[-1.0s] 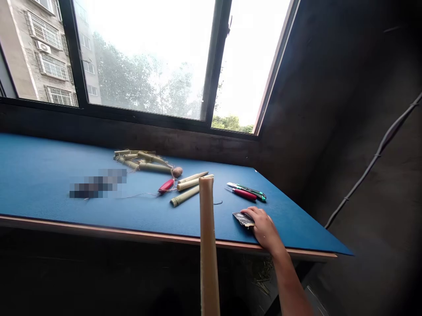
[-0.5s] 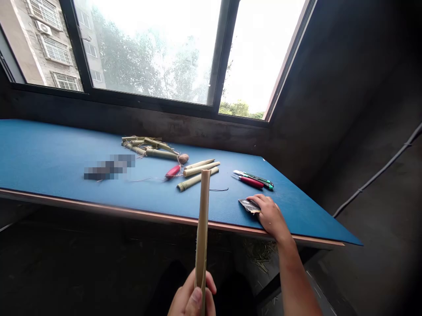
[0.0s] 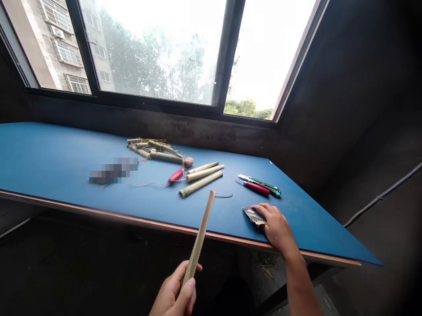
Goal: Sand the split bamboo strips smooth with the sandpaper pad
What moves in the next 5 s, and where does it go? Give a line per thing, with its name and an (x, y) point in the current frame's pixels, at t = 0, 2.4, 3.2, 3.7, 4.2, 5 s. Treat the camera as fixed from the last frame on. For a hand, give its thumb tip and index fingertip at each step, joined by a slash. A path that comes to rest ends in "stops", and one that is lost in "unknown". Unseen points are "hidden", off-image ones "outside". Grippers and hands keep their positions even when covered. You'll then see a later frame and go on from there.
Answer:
folded sandpaper pad: (255, 216) (231, 173) (277, 160) (243, 171) (258, 162) (250, 164)
wide pale split bamboo strip: (199, 241) (231, 169) (239, 171) (244, 167) (241, 171) (237, 169)
left hand: (195, 273)/(201, 269) (222, 181)/(223, 181) (224, 183)/(226, 184) (226, 184)/(230, 182) (228, 183)/(228, 184) (230, 185)/(233, 183)
right hand: (269, 222)/(251, 208) (240, 173)/(228, 166) (278, 164)/(274, 151) (250, 172)/(236, 165) (261, 168)/(252, 157) (257, 169)/(247, 157)

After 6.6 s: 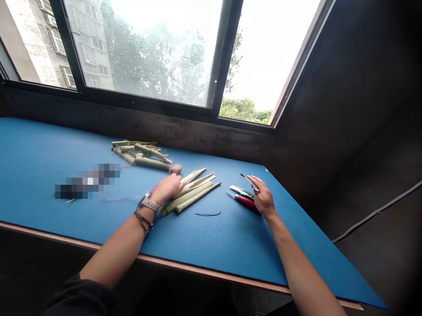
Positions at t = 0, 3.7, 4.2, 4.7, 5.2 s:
folded sandpaper pad: (251, 183) (226, 208) (230, 215) (230, 215) (228, 205)
wide pale split bamboo strip: (194, 185) (178, 191) stops
right hand: (255, 187)/(246, 177) (233, 217)/(225, 203) (268, 251)/(255, 223) (236, 307)/(248, 256) (244, 208)/(234, 188)

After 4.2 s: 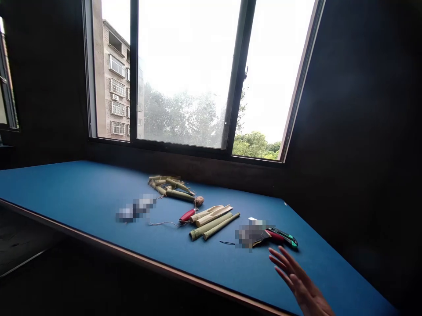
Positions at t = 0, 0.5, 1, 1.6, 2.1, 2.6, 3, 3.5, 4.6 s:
folded sandpaper pad: (252, 234) (252, 234) (251, 232) (246, 200) (252, 205) (253, 204) (251, 205) (248, 207) (234, 210)
narrow greenish split bamboo strip: (221, 213) (221, 213) (221, 213) (221, 213) (221, 213) (221, 213) (221, 211) (222, 206) (232, 202)
right hand: (288, 269)/(275, 245) (263, 300)/(268, 263) (266, 237)/(254, 216) (254, 207)/(247, 200) (255, 207)/(251, 204) (256, 208)/(253, 204) (254, 208)/(251, 205) (252, 209)/(249, 206) (246, 214)/(232, 202)

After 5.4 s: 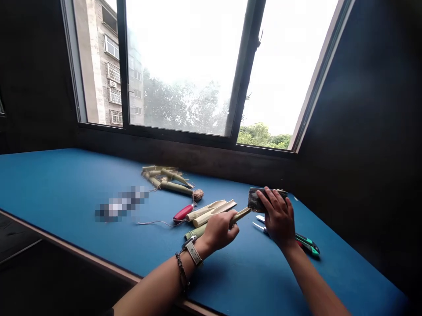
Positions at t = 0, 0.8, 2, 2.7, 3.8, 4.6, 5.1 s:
folded sandpaper pad: (265, 200) (241, 208) (253, 201) (264, 197) (250, 203) (272, 199) (259, 205)
narrow greenish split bamboo strip: (249, 210) (237, 193) (245, 194) (251, 209) (254, 207) (254, 212) (236, 226)
left hand: (235, 225)/(239, 218) (233, 210)/(235, 209) (237, 212)/(237, 215) (241, 218)/(241, 210) (240, 217)/(241, 221) (236, 208)/(243, 223) (230, 231)/(223, 233)
right hand: (265, 208)/(253, 193) (255, 211)/(241, 200) (259, 208)/(247, 195) (264, 205)/(252, 193) (257, 210)/(246, 199) (268, 206)/(257, 193) (269, 210)/(257, 198)

